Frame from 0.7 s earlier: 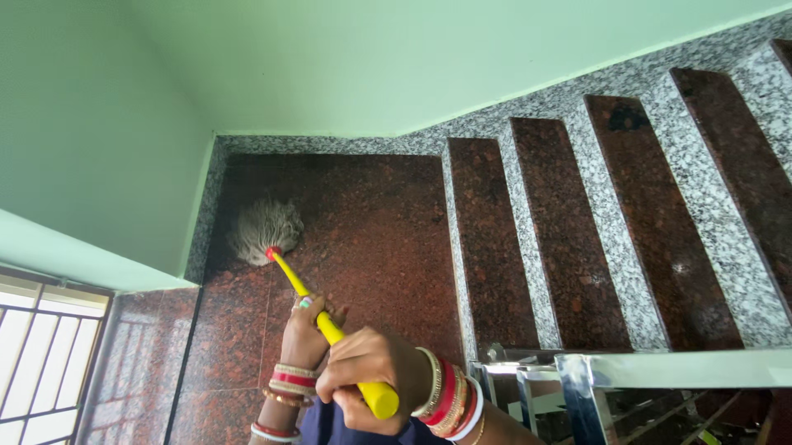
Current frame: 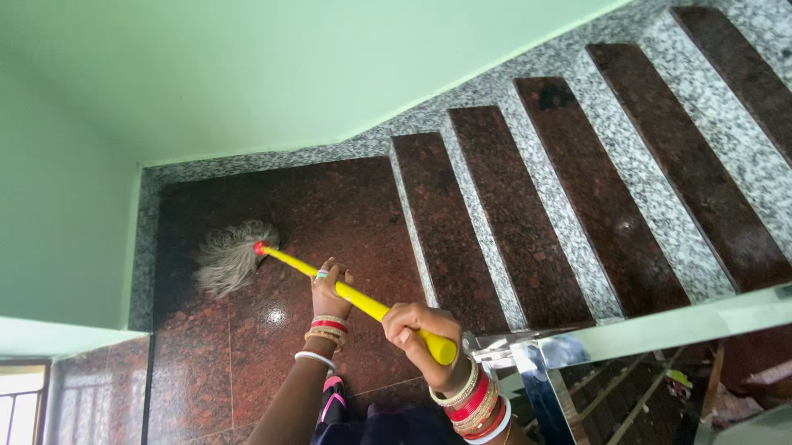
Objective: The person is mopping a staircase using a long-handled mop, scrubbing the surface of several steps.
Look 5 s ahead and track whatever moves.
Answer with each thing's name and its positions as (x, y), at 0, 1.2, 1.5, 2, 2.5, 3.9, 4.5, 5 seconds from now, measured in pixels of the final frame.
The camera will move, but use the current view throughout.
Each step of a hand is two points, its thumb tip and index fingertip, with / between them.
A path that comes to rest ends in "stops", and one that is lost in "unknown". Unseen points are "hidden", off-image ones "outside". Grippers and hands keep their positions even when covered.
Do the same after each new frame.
yellow-handled string mop: (308, 271) (346, 240) (282, 275) (272, 382) (354, 347) (333, 289) (191, 378) (261, 361)
left hand: (349, 274)/(345, 274) (372, 282)/(368, 271) (321, 301)/(315, 298) (318, 370)/(310, 374) (378, 339)/(367, 344) (366, 318)/(363, 313) (274, 382)/(268, 378) (306, 355)/(298, 361)
right hand: (402, 332)/(396, 336) (403, 329)/(403, 331) (361, 356)/(359, 357) (400, 419)/(396, 422) outside (338, 437)/(338, 433) outside outside

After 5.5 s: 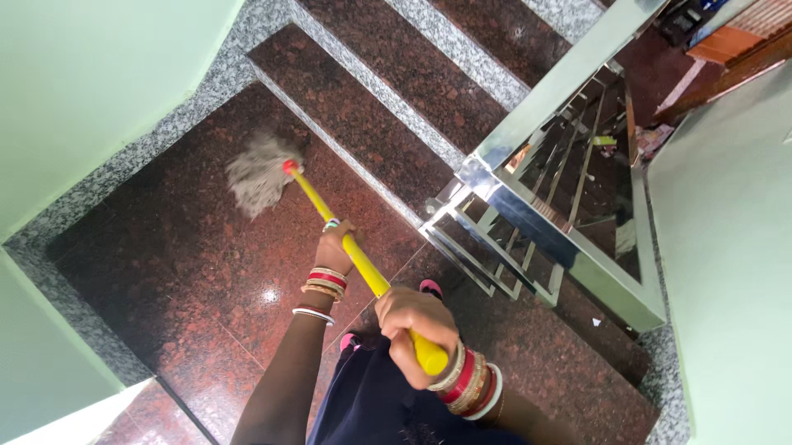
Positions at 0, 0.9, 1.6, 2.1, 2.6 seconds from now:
yellow-handled string mop: (324, 211) (289, 136) (310, 151) (292, 162) (286, 191)
left hand: (357, 233)/(352, 231) (323, 183)/(315, 172) (369, 178)/(358, 186) (335, 195)/(333, 182) (329, 216)/(330, 208)
right hand: (395, 332)/(393, 332) (315, 217)/(313, 216) (387, 206)/(385, 207) (377, 253)/(369, 250) (362, 290)/(358, 285)

